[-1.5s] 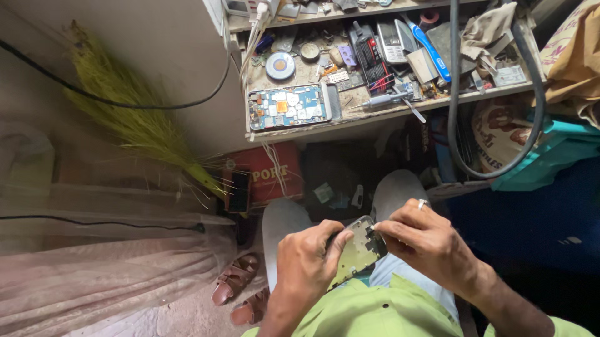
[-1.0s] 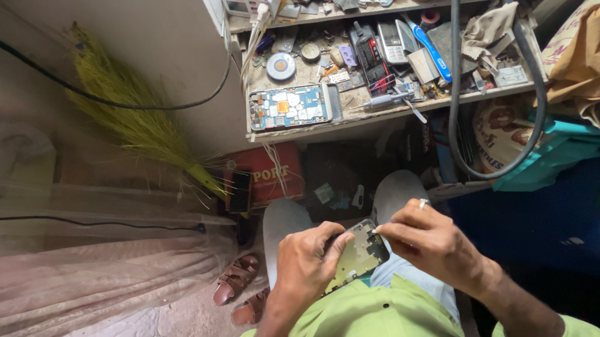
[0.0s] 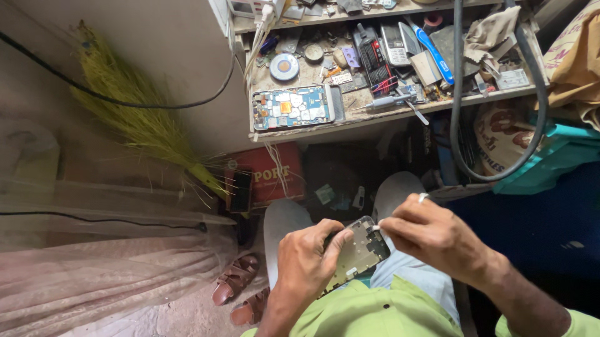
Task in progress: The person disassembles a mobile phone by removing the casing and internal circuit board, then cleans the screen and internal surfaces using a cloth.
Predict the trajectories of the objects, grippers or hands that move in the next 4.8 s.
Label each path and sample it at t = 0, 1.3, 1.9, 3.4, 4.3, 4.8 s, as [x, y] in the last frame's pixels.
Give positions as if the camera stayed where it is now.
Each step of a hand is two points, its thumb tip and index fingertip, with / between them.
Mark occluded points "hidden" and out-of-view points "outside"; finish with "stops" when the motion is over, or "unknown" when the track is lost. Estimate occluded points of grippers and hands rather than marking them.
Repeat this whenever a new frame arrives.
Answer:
orange cotton swab: [381, 228] [377, 232] [392, 221] [373, 223] [373, 224] [376, 228]
right hand: [390, 238]/[384, 226] [386, 244]/[376, 229] [400, 227]/[394, 216] [389, 230]/[376, 214] [381, 225]/[378, 217] [378, 226]/[383, 218]

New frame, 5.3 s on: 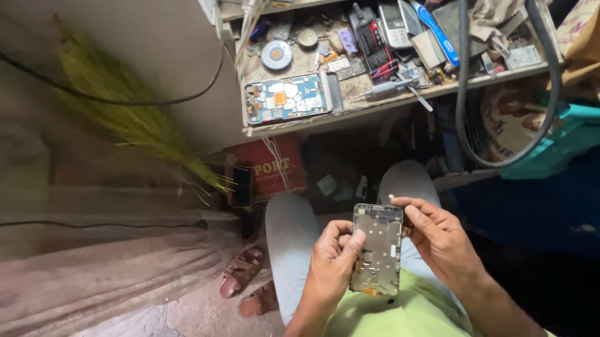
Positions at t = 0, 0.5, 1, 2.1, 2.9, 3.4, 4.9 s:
phone screen assembly with metal backing: [377, 249] [384, 260] [379, 257] [329, 247] [348, 259] [345, 258] [324, 214]
orange cotton swab: [396, 201] [388, 209] [390, 210] [410, 201] [368, 216] [367, 217] [359, 80]
left hand: [361, 234]/[360, 234] [366, 242]/[365, 239] [367, 240]/[366, 233] [299, 241]/[358, 215] [321, 253]/[382, 262] [313, 247]/[378, 234] [344, 234]/[294, 186]
right hand: [413, 211]/[395, 204] [410, 214]/[389, 209] [408, 216]/[390, 211] [427, 214]/[411, 201] [371, 220]/[366, 222] [379, 208]/[364, 222] [368, 145]/[377, 146]

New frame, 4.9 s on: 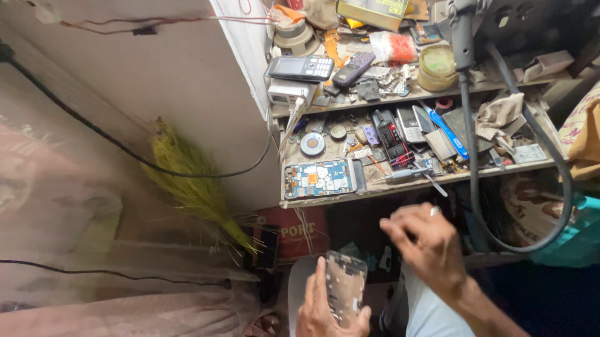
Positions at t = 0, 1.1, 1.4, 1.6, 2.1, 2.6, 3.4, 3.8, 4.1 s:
phone screen assembly with metal backing: [345, 288] [341, 160] [338, 160] [331, 169] stops
plastic packet of orange cotton swabs: [393, 47] [393, 47] [389, 44] [392, 29] [388, 205] [391, 299] [393, 300] [396, 303] [394, 289]
left hand: [364, 312]/[318, 258] [350, 179]/[321, 133] [349, 178]/[321, 130] [344, 174]/[316, 131] [384, 212]/[378, 203] [389, 290]/[388, 296] [396, 300]/[391, 307] [395, 300]/[392, 306] [410, 314]/[404, 307]
right hand: [387, 226]/[395, 228] [423, 62]/[425, 49] [400, 50]/[393, 46] [403, 34]/[403, 37] [405, 226]/[401, 207] [405, 326]/[402, 294] [406, 314]/[400, 312] [409, 312]/[402, 313] [409, 308]/[405, 302]

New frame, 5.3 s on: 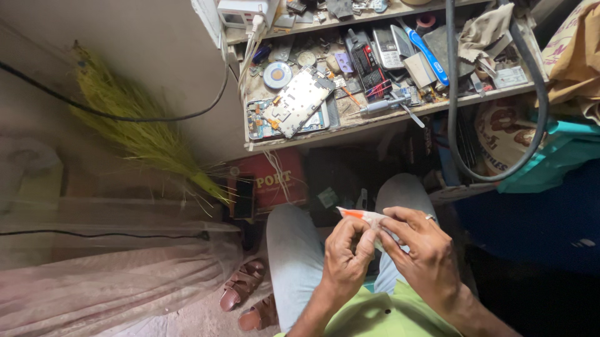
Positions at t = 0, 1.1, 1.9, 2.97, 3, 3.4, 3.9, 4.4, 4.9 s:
phone screen assembly with metal backing: [299, 102] [299, 102] [299, 102] [313, 96] [316, 97] [353, 223] [364, 253] [370, 260] [366, 250]
plastic packet of orange cotton swabs: [367, 223] [356, 220] outside outside stops
orange cotton swab: hidden [423, 221] outside [445, 183] [444, 200] [422, 236] [410, 231] [379, 222] [376, 226]
left hand: [372, 232]/[368, 237] [344, 216]/[350, 222] [345, 158]/[332, 141] [330, 81]/[314, 65] [330, 80]/[316, 67] [356, 208]/[355, 197] [366, 238]/[369, 229] [373, 246]/[371, 234] [369, 244]/[368, 226]
right hand: [381, 234]/[385, 219] [446, 205]/[436, 201] outside [445, 157]/[435, 156] [441, 169]/[430, 168] [423, 242]/[415, 235] [402, 239]/[394, 224] [378, 227]/[377, 213] [375, 229]/[379, 221]

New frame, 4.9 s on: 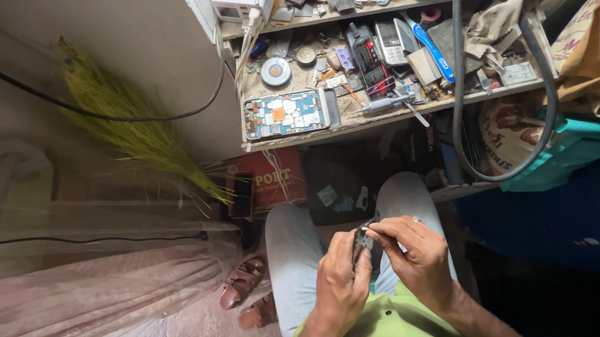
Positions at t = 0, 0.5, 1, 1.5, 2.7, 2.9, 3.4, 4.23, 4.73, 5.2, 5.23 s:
phone screen assembly with metal backing: [362, 255] [365, 253] [365, 255] [365, 254] [371, 253] [374, 258] [411, 273] [444, 303] [432, 255] [396, 214] [397, 213]
orange cotton swab: [372, 231] [374, 233] [373, 234] [373, 234] [372, 234] [375, 236] [417, 255] [471, 253] [462, 238] [455, 225] [454, 224]
left hand: [365, 249]/[364, 230] [364, 253]/[361, 226] [367, 257]/[363, 228] [367, 253]/[362, 228] [366, 255]/[361, 228] [370, 255]/[364, 229] [402, 272]/[403, 245] [443, 282]/[444, 266] [411, 253]/[427, 231] [400, 238]/[418, 210] [402, 236]/[419, 209]
right hand: [372, 234]/[376, 226] [372, 235]/[378, 227] [375, 234]/[378, 228] [374, 235]/[379, 228] [374, 236]/[377, 229] [378, 236]/[381, 231] [420, 260]/[426, 257] [487, 256]/[466, 257] [477, 242]/[461, 245] [471, 226]/[455, 228] [471, 226]/[455, 228]

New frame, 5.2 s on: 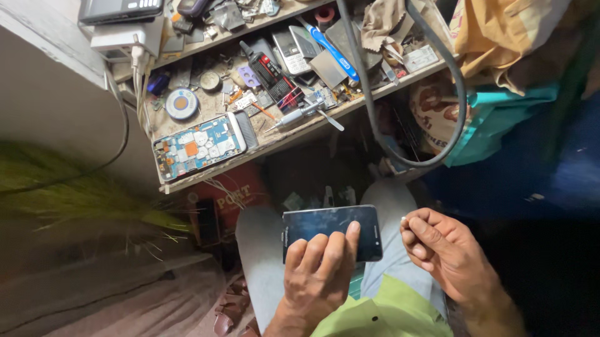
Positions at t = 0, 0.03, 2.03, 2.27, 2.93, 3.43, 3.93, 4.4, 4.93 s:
phone screen assembly with metal backing: [332, 235] [333, 234] hidden hidden hidden [363, 248] [360, 256] [355, 252] [357, 248]
orange cotton swab: [404, 223] [404, 222] hidden hidden outside [437, 212] [365, 219] [363, 221] [368, 224]
right hand: [419, 221]/[405, 226] [419, 221]/[405, 225] outside outside outside [447, 213]/[445, 206] [368, 221]/[372, 212] [363, 221]/[369, 216] [367, 228]/[374, 218]

